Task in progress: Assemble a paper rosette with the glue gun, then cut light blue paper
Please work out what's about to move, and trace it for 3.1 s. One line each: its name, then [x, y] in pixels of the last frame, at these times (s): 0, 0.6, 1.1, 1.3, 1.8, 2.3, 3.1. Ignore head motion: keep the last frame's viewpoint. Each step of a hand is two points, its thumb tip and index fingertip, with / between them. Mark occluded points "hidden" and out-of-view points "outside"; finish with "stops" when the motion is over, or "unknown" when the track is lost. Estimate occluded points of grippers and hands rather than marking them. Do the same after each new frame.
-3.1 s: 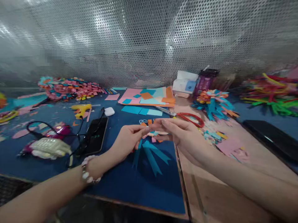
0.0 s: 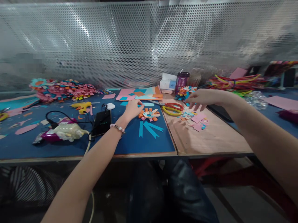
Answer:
orange, pink and blue paper rosette: [149, 115] [148, 109] [147, 103] [149, 101] [145, 95] [146, 97] [148, 100]

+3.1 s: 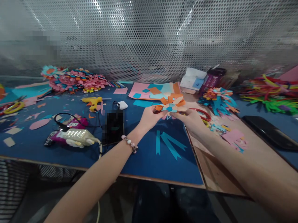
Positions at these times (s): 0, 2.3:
orange, pink and blue paper rosette: [169, 108] [189, 108]
yellow glue gun: [93, 102] [190, 105]
left hand: [169, 111]/[165, 116] [193, 127]/[189, 98]

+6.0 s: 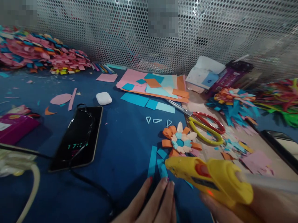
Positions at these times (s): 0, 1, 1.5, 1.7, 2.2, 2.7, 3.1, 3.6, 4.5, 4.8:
orange, pink and blue paper rosette: [180, 142] [180, 142] [180, 142] [180, 142] [180, 142] [180, 142] [180, 142] [176, 139] [174, 173] [175, 175]
yellow glue gun: hidden [217, 147] [85, 95] [61, 85] [65, 89] stops
blue notched paper ribbon strip: [163, 170] [163, 170] [163, 170] [163, 170] [163, 170] [163, 170] [162, 172] [176, 199] [182, 211] [183, 214]
left hand: [164, 219]/[173, 198] outside [59, 166]/[83, 165] unknown

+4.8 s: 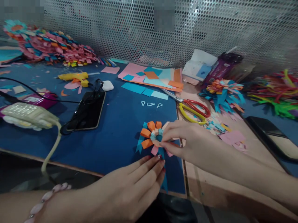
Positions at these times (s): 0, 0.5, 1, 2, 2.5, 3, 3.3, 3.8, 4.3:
left hand: [151, 194]/[165, 174] [155, 195]/[166, 173] [159, 194]/[165, 173] [159, 199]/[164, 176] [154, 200]/[164, 175] [158, 200]/[165, 176] [160, 201]/[165, 177] [158, 202]/[164, 179] [150, 201]/[160, 181]
right hand: [161, 140]/[164, 149] [161, 142]/[164, 151] [168, 145]/[163, 150] [171, 147]/[169, 148] [215, 162]/[206, 162] unknown

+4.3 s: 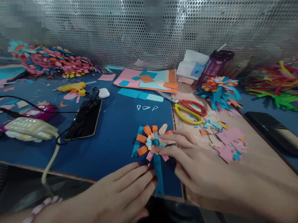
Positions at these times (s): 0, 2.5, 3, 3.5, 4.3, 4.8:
orange, pink and blue paper rosette: [155, 142] [146, 119] [145, 116] [142, 121] [138, 115] [134, 115]
right hand: [176, 157]/[156, 147] [157, 123]/[156, 123] [151, 120]/[152, 120] [148, 126]/[149, 126] [144, 119]/[146, 121] [141, 118]/[142, 119]

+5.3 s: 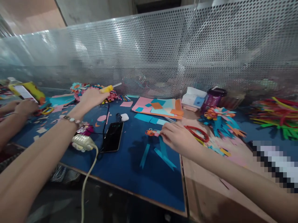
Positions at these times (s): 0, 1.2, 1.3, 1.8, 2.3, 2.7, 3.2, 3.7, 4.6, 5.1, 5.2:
orange, pink and blue paper rosette: [155, 133] [170, 129] [170, 129] [169, 128] [171, 127] [172, 127] [174, 124] [171, 128] stops
blue notched paper ribbon strip: [163, 149] [194, 129] [193, 129] [192, 132] [195, 127] [195, 128] [198, 127] [195, 131] [195, 135] [195, 132] [195, 131]
right hand: [162, 133]/[162, 134] [180, 132]/[178, 128] [179, 132]/[178, 128] [181, 129]/[178, 130] [181, 130]/[180, 130] [180, 132]/[179, 129] [184, 130]/[183, 126] [180, 133]/[180, 131] [180, 136]/[178, 134] [177, 134]/[178, 133] [178, 133]/[178, 133]

